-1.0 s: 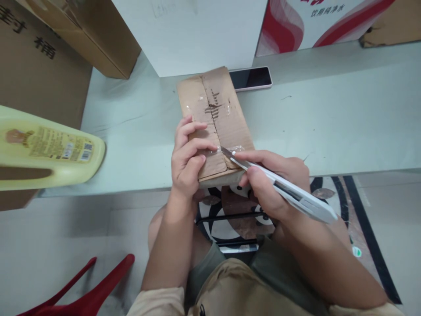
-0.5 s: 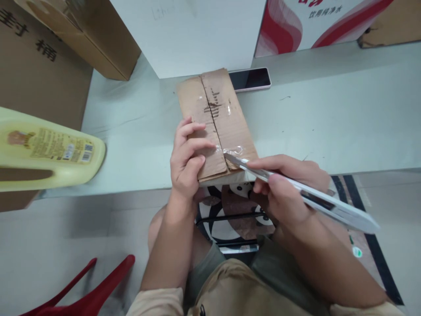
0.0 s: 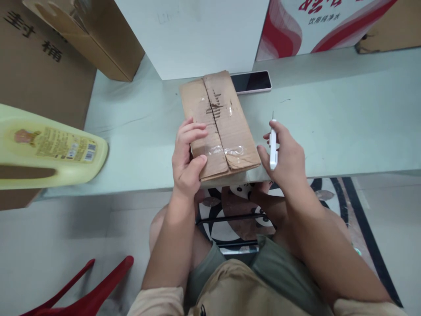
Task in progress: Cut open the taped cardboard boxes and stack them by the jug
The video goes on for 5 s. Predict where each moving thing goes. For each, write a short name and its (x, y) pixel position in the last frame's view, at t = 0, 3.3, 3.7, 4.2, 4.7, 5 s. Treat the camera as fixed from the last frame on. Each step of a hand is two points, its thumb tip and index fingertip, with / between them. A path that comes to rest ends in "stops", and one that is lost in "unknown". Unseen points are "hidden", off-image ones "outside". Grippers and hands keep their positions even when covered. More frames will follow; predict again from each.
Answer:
small cardboard box with black print: (219, 127) (237, 202) (206, 168) (215, 150) (368, 112) outside
left hand: (206, 159)/(210, 135) (186, 160)/(190, 141) (145, 142)/(159, 144) (140, 140)/(153, 130) (157, 122)/(193, 122) (166, 120)/(199, 121)
right hand: (260, 148)/(266, 124) (293, 131)/(280, 119) (282, 131)/(282, 119) (287, 139)/(281, 139) unknown

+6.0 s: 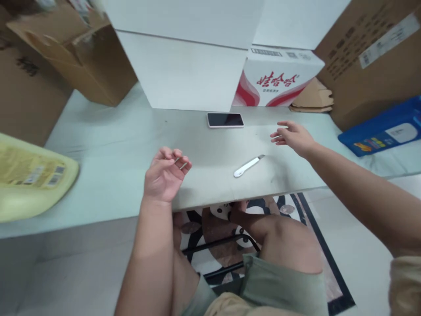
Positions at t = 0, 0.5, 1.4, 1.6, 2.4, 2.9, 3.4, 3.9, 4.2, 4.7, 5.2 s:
taped brown cardboard box: (89, 61) (89, 61) (184, 162) (201, 169) (218, 169) (220, 168) (221, 169) (194, 128) (227, 133) (210, 165) (210, 169)
left hand: (177, 161)/(167, 160) (128, 159)/(124, 163) (54, 168)/(75, 157) (91, 159)/(144, 143) (180, 144)/(183, 139) (186, 145)/(190, 139) (183, 147)/(191, 142) (155, 146)/(162, 147) (194, 148)/(206, 163) (183, 147)/(180, 141) (195, 158)/(182, 142)
right hand: (275, 132)/(275, 126) (109, 99)/(96, 92) (209, 148)/(215, 150) (242, 170)/(247, 164) (254, 178)/(249, 163) (255, 176)/(249, 168) (256, 177)/(254, 159) (241, 182)/(232, 156) (250, 184)/(251, 152) (249, 186)/(241, 171) (257, 170)/(246, 161)

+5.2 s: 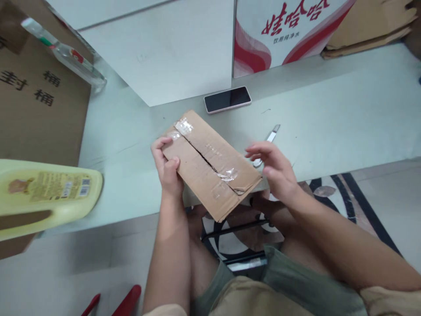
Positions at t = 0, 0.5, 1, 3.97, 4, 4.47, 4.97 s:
white utility knife: (268, 142) (263, 146) (307, 195) (288, 217) (286, 218) (314, 234) (286, 218)
right hand: (259, 163)/(246, 152) (256, 154)/(258, 152) (298, 204)/(295, 201) (267, 210)/(258, 215) (267, 209)/(257, 214) (286, 222)/(276, 229) (266, 211)/(260, 216)

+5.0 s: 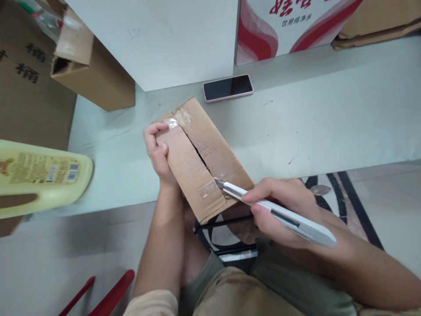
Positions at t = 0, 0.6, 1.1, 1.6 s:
white utility knife: (278, 213) (322, 209) (264, 139) (234, 133)
left hand: (164, 142)/(166, 133) (166, 145)/(164, 132) (163, 145)/(150, 125) (160, 143)/(147, 125)
right hand: (257, 205)/(250, 210) (311, 210)/(298, 214) (263, 150)/(256, 133) (236, 216)/(228, 172)

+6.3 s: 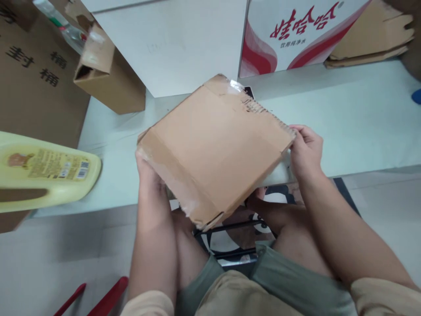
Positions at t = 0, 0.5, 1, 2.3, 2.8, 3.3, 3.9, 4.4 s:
taped brown cardboard box: (214, 149) (243, 197) (230, 185) (203, 113) outside (363, 31) stops

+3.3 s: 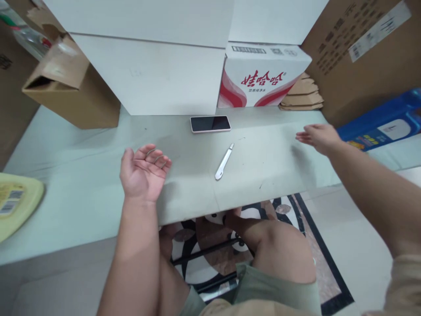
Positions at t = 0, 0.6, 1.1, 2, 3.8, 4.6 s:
taped brown cardboard box: (74, 90) (74, 90) (74, 90) (206, 169) (198, 156) (179, 185)
left hand: (130, 142)/(148, 150) (100, 181)/(91, 182) outside/(54, 217) (138, 177)/(147, 177) unknown
right hand: (299, 121)/(305, 126) (179, 148)/(173, 143) (59, 170)/(37, 161) (231, 180)/(232, 164) (227, 190)/(213, 171) (218, 176)/(214, 166)

